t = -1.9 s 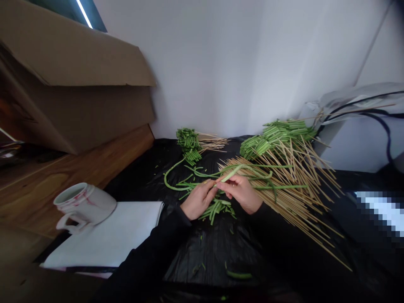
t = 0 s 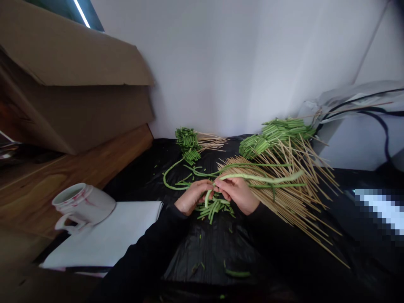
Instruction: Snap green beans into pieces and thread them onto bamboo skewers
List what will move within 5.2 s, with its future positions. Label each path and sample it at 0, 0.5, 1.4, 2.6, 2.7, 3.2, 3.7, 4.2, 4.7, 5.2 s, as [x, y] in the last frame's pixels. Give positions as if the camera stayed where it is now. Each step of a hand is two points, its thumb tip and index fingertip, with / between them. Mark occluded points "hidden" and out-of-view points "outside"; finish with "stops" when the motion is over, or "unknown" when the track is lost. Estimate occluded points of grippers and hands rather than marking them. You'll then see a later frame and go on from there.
pale green long bean: [251, 178] [243, 196] [257, 179] [221, 161] [227, 164] [230, 164] [240, 165] [222, 170] [218, 181] [225, 171]
left hand: [214, 187]/[216, 193] [215, 191]/[216, 199] [205, 176]/[205, 185] [221, 192]/[220, 199] [218, 193]/[220, 199] [215, 195]/[217, 202] [213, 187]/[210, 194] [217, 185]/[219, 186] [216, 188]/[217, 195] [220, 188]/[218, 197]
right hand: [215, 180]/[216, 185] [213, 186]/[217, 188] [212, 189]/[216, 191] [217, 181]/[221, 183] [217, 180]/[223, 181] [214, 190]/[218, 190] [216, 181]/[222, 185] [204, 201]/[213, 206] [217, 180]/[219, 187] [218, 179]/[221, 182]

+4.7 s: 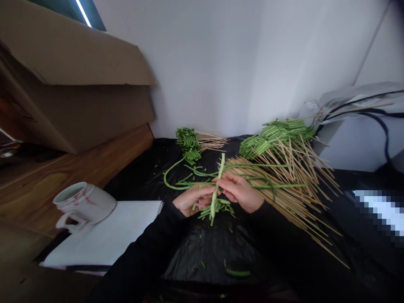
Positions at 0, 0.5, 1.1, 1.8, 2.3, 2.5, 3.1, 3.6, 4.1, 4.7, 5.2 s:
pale green long bean: [218, 181] [226, 171] [224, 174] [226, 177] [217, 181] [216, 178] [215, 180] [227, 172] [222, 174] [214, 182] [223, 188]
left hand: [217, 188]/[217, 195] [221, 188]/[219, 197] [216, 193]/[218, 199] [212, 184]/[214, 193] [210, 183]/[211, 192] [213, 180]/[213, 182] [211, 177]/[211, 178] [197, 171]/[197, 172] [212, 182]/[218, 183] [209, 180]/[210, 181] [215, 185]/[214, 188]
right hand: [218, 179]/[219, 187] [218, 179]/[222, 182] [213, 187]/[217, 188] [224, 173]/[228, 182] [217, 186]/[212, 185] [220, 182]/[215, 180] [218, 186]/[214, 181] [231, 173]/[229, 172] [225, 178]/[221, 175] [214, 186]/[213, 185] [221, 176]/[222, 180]

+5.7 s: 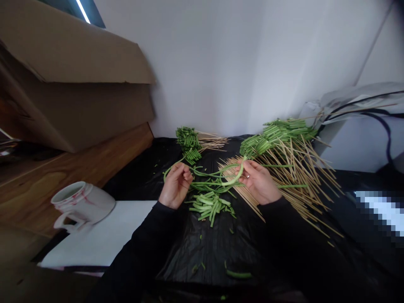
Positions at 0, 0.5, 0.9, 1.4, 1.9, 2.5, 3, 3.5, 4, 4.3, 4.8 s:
pale green long bean: [237, 178] [236, 179] [226, 181] [222, 183] [224, 184] [221, 178] [217, 179] [217, 183] [216, 181] stops
left hand: [187, 166]/[182, 167] [222, 198]/[222, 195] [222, 195]/[220, 197] [210, 180]/[208, 181] [178, 177]/[175, 174] [222, 185]/[226, 184] [221, 184]/[218, 189] [206, 169]/[209, 174] [216, 185]/[215, 186] [216, 190]/[215, 192] [216, 180]/[215, 184]
right hand: [243, 161]/[240, 163] [239, 163]/[236, 162] [225, 176]/[217, 174] [224, 181]/[219, 186] [222, 182]/[221, 181] [226, 184]/[223, 186] [222, 182]/[220, 185] [223, 170]/[221, 171] [219, 182]/[211, 176] [217, 191]/[217, 190] [219, 180]/[217, 186]

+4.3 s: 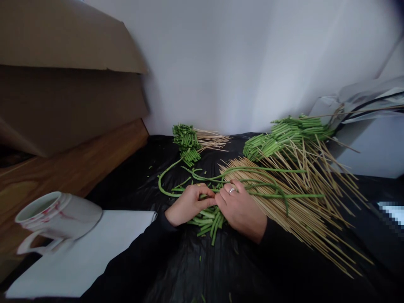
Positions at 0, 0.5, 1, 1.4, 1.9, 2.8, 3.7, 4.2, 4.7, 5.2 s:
green long bean: [262, 184] [262, 184] [262, 184] [262, 184] [262, 184] [277, 184] [280, 185] [286, 195] [274, 198] [287, 195]
left hand: [219, 201]/[217, 203] [219, 191]/[218, 194] [195, 171]/[201, 178] [221, 192]/[221, 196] [219, 193]/[222, 195] [211, 185]/[208, 185] [206, 187]/[209, 184] [207, 188]/[210, 188] [209, 184]/[208, 184] [231, 224]/[233, 219]
right hand: [220, 202]/[219, 199] [222, 190]/[219, 197] [219, 193]/[213, 187] [223, 186]/[218, 184] [227, 193]/[224, 194] [226, 189]/[223, 182] [230, 188]/[223, 182] [230, 187]/[223, 180] [219, 195]/[219, 195] [242, 170]/[237, 167]

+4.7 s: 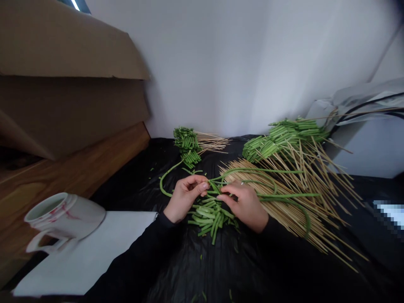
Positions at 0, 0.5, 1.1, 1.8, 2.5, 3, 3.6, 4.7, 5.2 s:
green long bean: [273, 198] [285, 195] [276, 200] [280, 210] [280, 219] [281, 224] [280, 221] [248, 167] [276, 196]
left hand: [210, 185]/[209, 184] [231, 223]/[233, 218] [210, 191]/[216, 184] [216, 193]/[214, 192] [216, 188]/[216, 189] [194, 173]/[194, 172] [211, 185]/[208, 190] [236, 223]/[229, 225] [217, 201]/[223, 193]
right hand: [220, 196]/[220, 196] [241, 171]/[236, 168] [223, 193]/[218, 191] [225, 189]/[221, 187] [220, 193]/[219, 196] [223, 191]/[223, 197] [222, 193]/[219, 190] [246, 167]/[241, 172] [226, 199]/[223, 199]

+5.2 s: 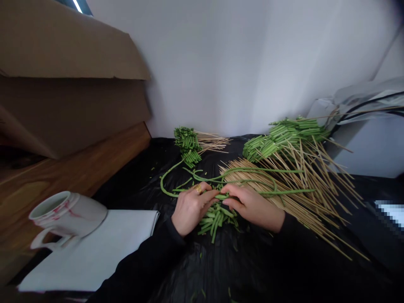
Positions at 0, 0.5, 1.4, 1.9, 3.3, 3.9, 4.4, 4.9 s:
green long bean: [275, 195] [282, 196] [271, 201] [272, 202] [262, 199] [281, 204] [264, 194] [266, 177]
left hand: [216, 200]/[222, 192] [219, 202]/[218, 195] [217, 192]/[222, 193] [215, 188]/[217, 188] [201, 177]/[199, 182] [215, 199]/[216, 192] [214, 190]/[214, 190] [180, 167]/[180, 170]
right hand: [225, 198]/[223, 198] [228, 195]/[228, 199] [219, 197]/[222, 206] [221, 197]/[221, 204] [225, 196]/[223, 201] [228, 196]/[222, 188] [225, 195]/[222, 197] [226, 194]/[225, 197]

